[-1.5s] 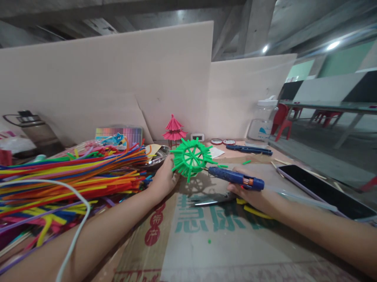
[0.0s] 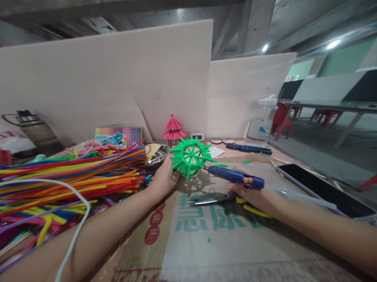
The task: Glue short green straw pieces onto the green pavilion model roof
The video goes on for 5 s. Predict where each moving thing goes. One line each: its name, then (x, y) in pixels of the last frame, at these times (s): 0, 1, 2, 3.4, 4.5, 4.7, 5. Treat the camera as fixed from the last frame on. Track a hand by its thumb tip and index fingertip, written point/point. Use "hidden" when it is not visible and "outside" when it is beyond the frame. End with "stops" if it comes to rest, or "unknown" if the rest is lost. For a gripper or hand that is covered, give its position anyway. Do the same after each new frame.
left hand: (180, 169)/(184, 156) (181, 170)/(185, 158) (181, 170)/(185, 158) (185, 171)/(180, 168) (184, 171)/(185, 161) stops
right hand: (226, 182)/(233, 185) (226, 183)/(229, 177) (226, 183)/(231, 181) (226, 176)/(228, 178) (228, 175)/(227, 174) (227, 176)/(226, 173) (229, 176)/(229, 176)

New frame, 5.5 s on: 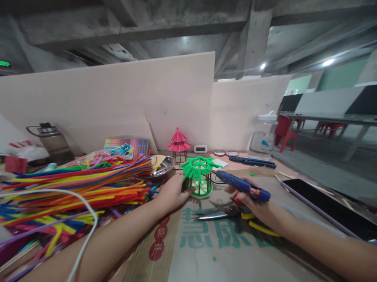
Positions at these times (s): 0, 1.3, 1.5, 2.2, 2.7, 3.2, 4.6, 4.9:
left hand: (193, 188)/(192, 176) (188, 182)/(193, 171) stops
right hand: (234, 191)/(231, 189) (232, 199)/(234, 186) (232, 198)/(233, 188) (232, 197)/(233, 188) stops

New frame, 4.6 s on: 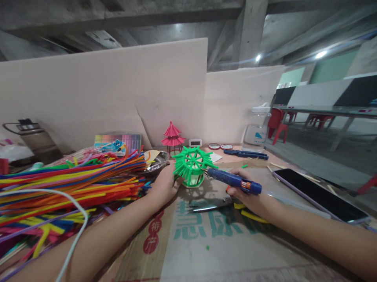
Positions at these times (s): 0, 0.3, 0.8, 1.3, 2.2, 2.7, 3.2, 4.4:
blue hot glue gun: (233, 181) (233, 180) (234, 176) (227, 139) (220, 148) stops
short green straw piece: hidden hidden hidden hidden (242, 166) (228, 143) hidden (210, 166)
right hand: (225, 188)/(228, 182) (224, 187)/(228, 182) (227, 181)/(231, 183) (221, 144)/(224, 147) (247, 165)/(242, 163) (232, 146)/(227, 144) unknown

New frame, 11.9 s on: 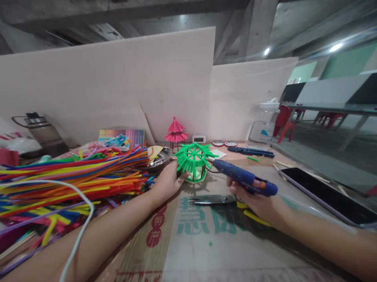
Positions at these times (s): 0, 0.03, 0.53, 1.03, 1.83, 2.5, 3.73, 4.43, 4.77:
blue hot glue gun: (243, 177) (242, 178) (237, 182) (236, 188) (234, 184) (239, 185) stops
right hand: (230, 183)/(232, 186) (228, 185)/(232, 188) (221, 190)/(233, 191) (221, 196)/(226, 184) (221, 191)/(228, 191) (224, 193)/(231, 191) stops

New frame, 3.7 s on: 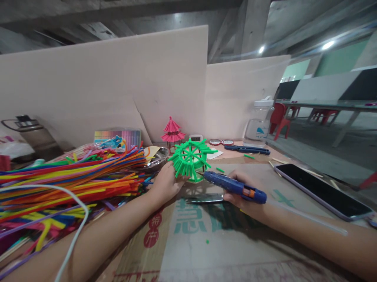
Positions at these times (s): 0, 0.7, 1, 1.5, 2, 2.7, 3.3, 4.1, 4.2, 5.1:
blue hot glue gun: (234, 186) (233, 184) (234, 184) (236, 184) (236, 184) (235, 185) hidden (222, 144) stops
right hand: (220, 194)/(227, 189) (219, 193)/(222, 182) (220, 192)/(223, 183) (220, 192)/(223, 183) (220, 191)/(222, 183) (219, 193)/(220, 183) (222, 184)/(226, 176) (223, 152)/(227, 151) (230, 154)/(232, 151) (203, 169)/(205, 170)

